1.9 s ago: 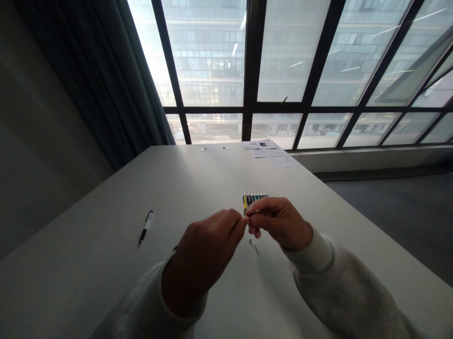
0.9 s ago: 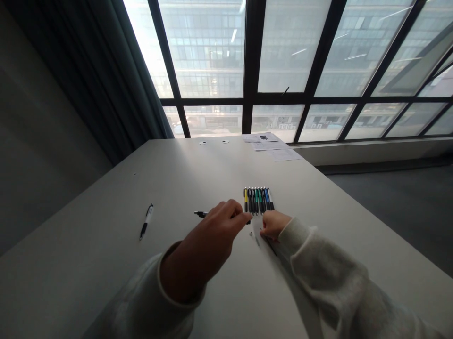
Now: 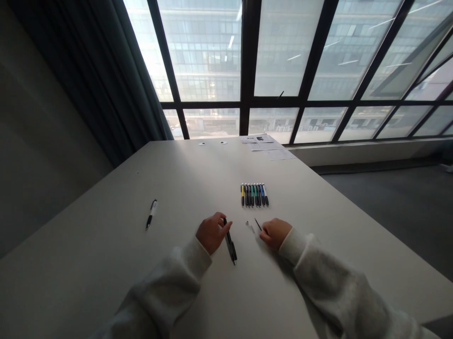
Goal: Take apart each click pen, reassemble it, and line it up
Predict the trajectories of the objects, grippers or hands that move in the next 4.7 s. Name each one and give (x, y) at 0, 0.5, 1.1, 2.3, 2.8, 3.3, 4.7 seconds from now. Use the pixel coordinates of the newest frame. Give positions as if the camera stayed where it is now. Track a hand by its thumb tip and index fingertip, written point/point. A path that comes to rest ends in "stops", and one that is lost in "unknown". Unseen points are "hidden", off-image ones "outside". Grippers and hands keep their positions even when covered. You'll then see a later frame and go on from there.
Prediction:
black click pen: (229, 241) (227, 242) (227, 241) (226, 241) (229, 234) (237, 236) (246, 240)
thin ink refill: (260, 229) (260, 229) (260, 229) (260, 229) (266, 228) (271, 231) (261, 226)
left hand: (231, 222)/(227, 220) (232, 222)/(231, 222) (226, 216)/(226, 219) (237, 235)/(221, 241) (234, 227)/(227, 236) (239, 229)/(241, 232) (247, 241)/(250, 244)
right hand: (264, 231)/(267, 236) (263, 235)/(266, 237) (262, 230)/(266, 236) (260, 232)/(266, 233) (271, 236)/(273, 238) (273, 239)/(275, 239) (264, 225)/(262, 218)

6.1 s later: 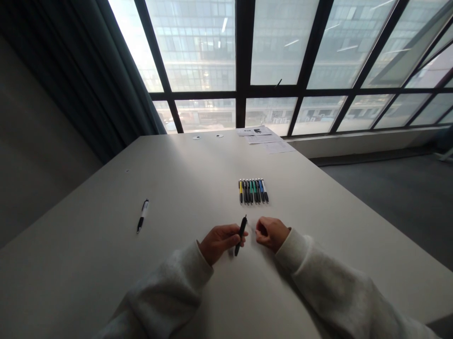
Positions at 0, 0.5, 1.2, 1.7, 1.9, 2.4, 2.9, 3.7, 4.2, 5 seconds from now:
black click pen: (241, 236) (238, 238) (235, 234) (233, 233) stops
small pen spring: (253, 231) (250, 200) (239, 208) (237, 208) (238, 208) (238, 207) hidden hidden hidden hidden
silver pen tip cone: (245, 223) (245, 223) (245, 223) (245, 223) (245, 223) (245, 223) (245, 223) (242, 211) (239, 200) (236, 211)
left hand: (239, 238)/(247, 236) (238, 239)/(246, 236) (233, 235)/(241, 232) stops
right hand: (257, 234)/(258, 234) (254, 203)/(252, 198) (237, 204)/(241, 198) (237, 204)/(238, 200) (236, 207)/(237, 203) (237, 206)/(239, 201) (236, 214)/(237, 207) (248, 225)/(243, 229) (241, 206)/(239, 196) (236, 216)/(234, 206)

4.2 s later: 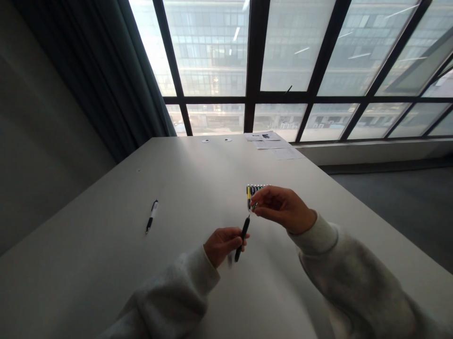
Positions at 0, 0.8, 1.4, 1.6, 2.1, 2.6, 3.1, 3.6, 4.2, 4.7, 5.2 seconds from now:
black click pen: (242, 239) (243, 240) (243, 241) (244, 244) (242, 241) (242, 240) (247, 213) (239, 209) (246, 200) (216, 231) (217, 199)
silver pen tip cone: (253, 207) (250, 218) (252, 220) (253, 220) (254, 219) hidden hidden hidden hidden hidden hidden
left hand: (242, 240)/(248, 236) (243, 240)/(249, 238) (244, 241)/(250, 241) (245, 244)/(251, 243) (244, 239)/(249, 240) (246, 238)/(248, 239) (242, 222)/(248, 211) (235, 221)/(227, 201) (190, 194)/(190, 187) (221, 217)/(210, 180) (173, 186)/(172, 160)
right hand: (256, 213)/(254, 202) (251, 224)/(248, 213) (252, 227)/(251, 219) (250, 232)/(257, 225) (253, 219)/(253, 218) (249, 218)/(267, 225) (270, 191)/(276, 218) (286, 200)/(290, 223) (297, 195)/(295, 226) (224, 266)/(224, 293) (250, 221)/(247, 239)

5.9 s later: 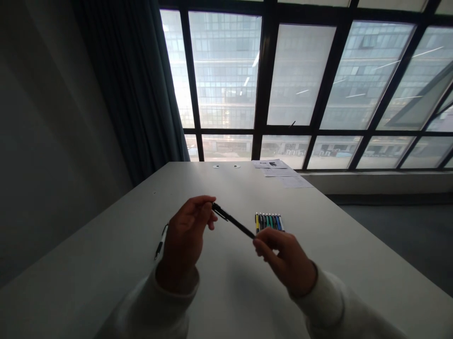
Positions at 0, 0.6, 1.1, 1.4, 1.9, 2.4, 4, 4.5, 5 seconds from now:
black click pen: (234, 221) (247, 235) (254, 225) stops
left hand: (212, 205)/(213, 200) (248, 234)/(248, 230) (252, 228)/(253, 225) (253, 226)/(254, 224) (254, 227)/(255, 225) (256, 227)/(256, 227) (246, 329)/(248, 285) (251, 331)/(246, 295) (232, 291)/(234, 263)

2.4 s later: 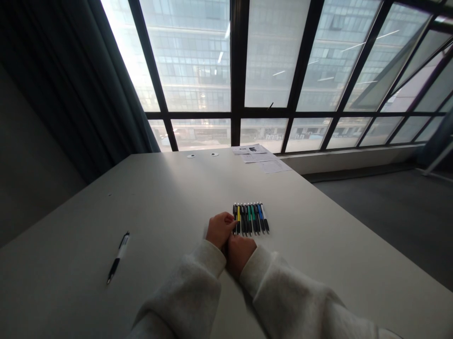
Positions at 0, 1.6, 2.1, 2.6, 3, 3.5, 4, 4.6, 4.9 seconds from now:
white click pen with black grip: (118, 258) (118, 258) (118, 258) (118, 258) (118, 259) (197, 236) (202, 266) (201, 276) (208, 271)
left hand: (235, 222)/(235, 221) outside/(226, 299) outside/(225, 309) (204, 315)/(209, 272) (120, 260)/(110, 263) (167, 259)/(177, 250) (139, 315)/(113, 279) unknown

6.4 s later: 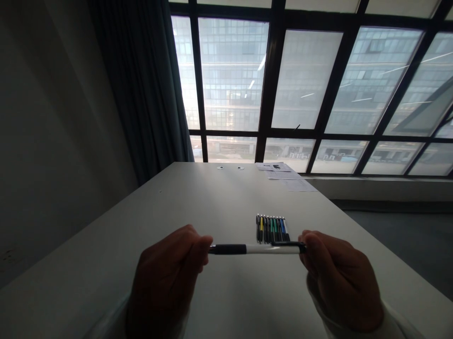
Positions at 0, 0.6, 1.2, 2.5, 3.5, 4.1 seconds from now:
white click pen with black grip: (255, 249) (254, 249) (222, 257) (228, 262) stops
left hand: (205, 239)/(199, 276) (204, 237)/(202, 273) (211, 238)/(212, 234) (253, 267)/(255, 264) (250, 266)/(256, 259) (251, 267)/(254, 264)

